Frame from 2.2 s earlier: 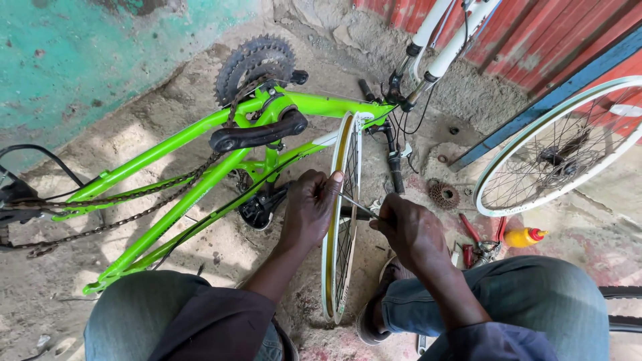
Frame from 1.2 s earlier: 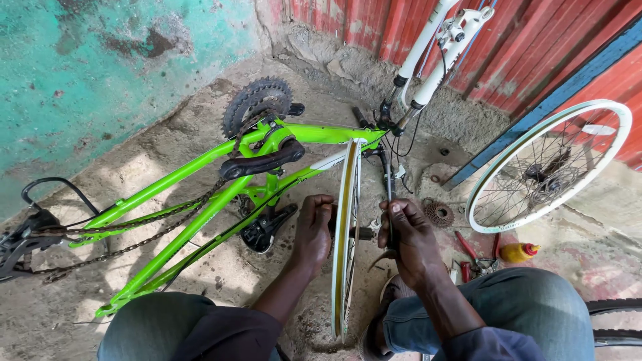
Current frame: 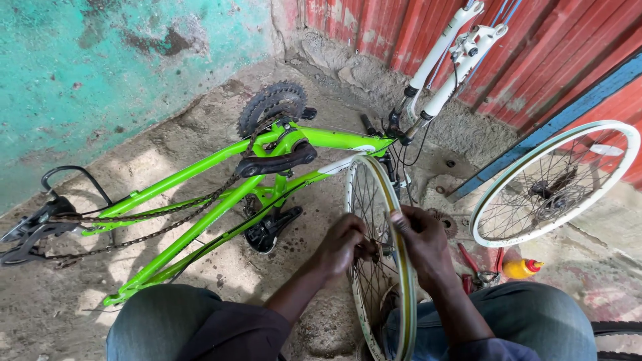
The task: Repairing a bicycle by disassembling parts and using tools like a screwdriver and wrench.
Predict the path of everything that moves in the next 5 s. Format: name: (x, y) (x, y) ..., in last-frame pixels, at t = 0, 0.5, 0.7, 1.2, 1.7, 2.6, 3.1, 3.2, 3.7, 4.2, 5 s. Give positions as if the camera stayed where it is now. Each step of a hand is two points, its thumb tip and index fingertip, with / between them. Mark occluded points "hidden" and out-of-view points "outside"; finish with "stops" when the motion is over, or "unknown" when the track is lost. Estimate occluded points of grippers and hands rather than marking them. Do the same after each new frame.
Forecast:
white rear wheel with yellow rim tape: (381, 253) (375, 254) (371, 253) (380, 257) (397, 272) (397, 272) (399, 259) (400, 258) (391, 258) (389, 260) (380, 259)
quick-release skewer: (365, 239) hidden hidden hidden (409, 207) (368, 180) (336, 193) (321, 222) (316, 249) (319, 249) (340, 260)
left hand: (361, 233)/(366, 232) (331, 234)/(335, 233) (335, 248)/(333, 246) (325, 208)/(332, 214) (406, 199)/(407, 196) (361, 190)/(372, 210) (323, 204)/(331, 209) (309, 224)/(318, 228) (301, 245)/(295, 262) (302, 238)/(297, 259) (367, 280)/(333, 243)
right hand: (398, 210)/(395, 213) (387, 221)/(391, 230) (382, 225)/(385, 232) (390, 228)/(386, 241) (439, 204)/(436, 187) (384, 218)/(387, 203) (401, 213)/(409, 210) (407, 208)/(414, 206) (410, 211)/(418, 210) (408, 211)/(417, 210) (368, 225)/(383, 219)

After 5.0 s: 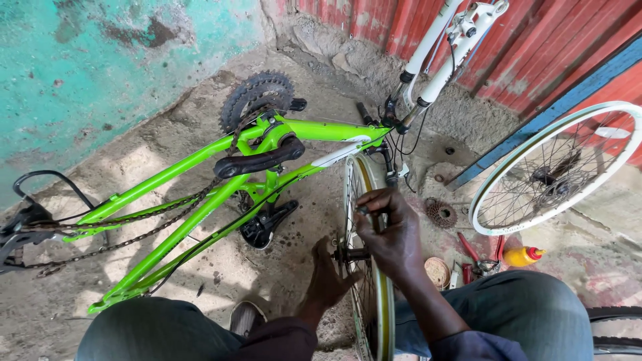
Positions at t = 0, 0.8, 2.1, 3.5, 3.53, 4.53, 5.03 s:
white rear wheel with yellow rim tape: (368, 255) (346, 254) (349, 256) (349, 247) (348, 248) (440, 223) (591, 146)
quick-release skewer: (334, 255) (325, 250) (325, 251) (325, 244) (324, 245) hidden hidden
left hand: (362, 274)/(326, 237) (335, 257)/(314, 241) (340, 256)/(317, 240) (340, 253)/(317, 237) (341, 252)/(317, 236) (341, 232)/(339, 197) (376, 232)/(373, 191)
right hand: (357, 219)/(372, 212) (390, 248)/(391, 245) (388, 260)/(387, 251) (386, 258)/(394, 253) (385, 258)/(393, 251) (454, 202)/(459, 198) outside

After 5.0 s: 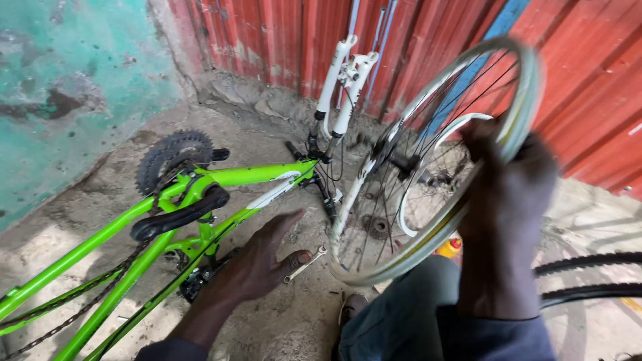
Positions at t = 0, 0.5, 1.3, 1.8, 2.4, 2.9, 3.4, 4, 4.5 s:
white rear wheel with yellow rim tape: (426, 165) (488, 160) (524, 157) (533, 163) (410, 208) stops
dark-handled screwdriver: hidden hidden hidden (446, 276) hidden hidden hidden (293, 166) (246, 202)
black crankset with chainrings: (175, 163) (175, 163) (175, 163) (175, 163) (175, 163) (175, 163) (175, 163) (175, 163) (190, 156)
left hand: (306, 262)/(301, 223) (442, 213)/(434, 185) (396, 223)/(392, 216) (405, 213)/(404, 201) (453, 303)/(457, 300) (424, 290)/(423, 290) (424, 285)/(418, 287) (295, 147)/(306, 150) (174, 211)/(184, 198)

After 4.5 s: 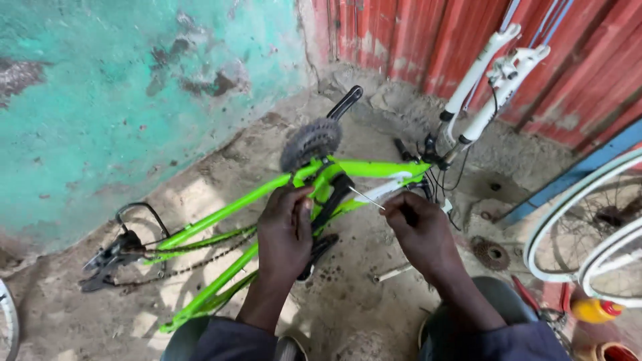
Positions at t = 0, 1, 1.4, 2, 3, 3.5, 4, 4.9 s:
dark-handled screwdriver: (381, 207) (380, 208) (374, 209) (374, 210) (366, 203) (353, 190) (324, 179) (324, 184)
black crankset with chainrings: (311, 146) (311, 147) (310, 148) (313, 148) (320, 151) (325, 153) (330, 150) (334, 150)
left hand: (309, 200)/(318, 190) (327, 218)/(325, 203) (325, 221)/(328, 212) (328, 218)/(326, 206) (341, 207)/(329, 206) (351, 211)/(329, 204) (361, 225)/(326, 197) (338, 207)/(335, 208)
right hand: (385, 217)/(377, 221) (381, 213)/(378, 213) (378, 216)/(378, 220) (379, 218)/(380, 217) (372, 210)/(371, 207) (367, 192)/(366, 191) (334, 174)/(340, 173) (382, 162)/(361, 180)

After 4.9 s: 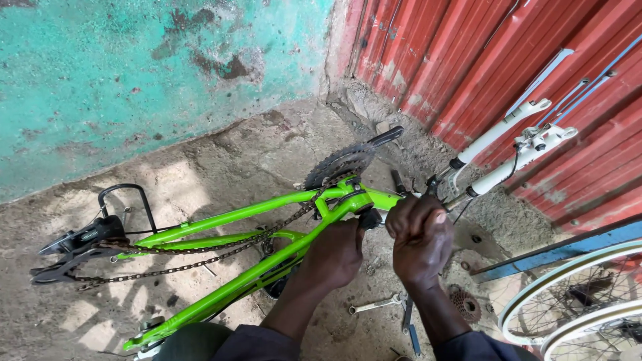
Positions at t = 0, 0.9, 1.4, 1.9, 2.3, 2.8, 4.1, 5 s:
dark-handled screwdriver: (393, 221) (393, 224) (392, 223) (386, 213) (393, 221) (382, 216) (410, 214) (396, 224)
left hand: (360, 235)/(354, 234) (359, 234)/(360, 243) (358, 230)/(358, 244) (359, 227)/(356, 246) (357, 232)/(356, 247) (357, 227)/(357, 244) (358, 225)/(367, 238) (370, 235)/(359, 231)
right hand: (447, 209)/(414, 220) (449, 205)/(427, 230) (456, 213)/(432, 232) (414, 155)/(408, 185) (463, 219)/(440, 235) (419, 164)/(405, 194) (462, 183)/(440, 203) (446, 193)/(422, 210)

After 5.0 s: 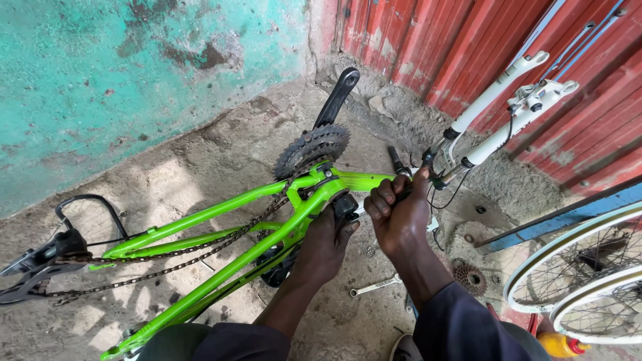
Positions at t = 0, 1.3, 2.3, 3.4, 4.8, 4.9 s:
dark-handled screwdriver: (379, 207) (377, 225) (401, 291) (373, 222) outside outside
black crankset with chainrings: (312, 152) (308, 150) (298, 141) (303, 148) hidden hidden
left hand: (354, 221)/(344, 217) (346, 220)/(339, 241) (337, 219)/(335, 213) (327, 229)/(318, 234) (535, 314)/(528, 319) (540, 332)/(534, 335)
right hand: (431, 169)/(405, 190) (367, 235)/(365, 237) (404, 280)/(399, 279) (361, 222)/(367, 234) (446, 345)/(447, 344) outside

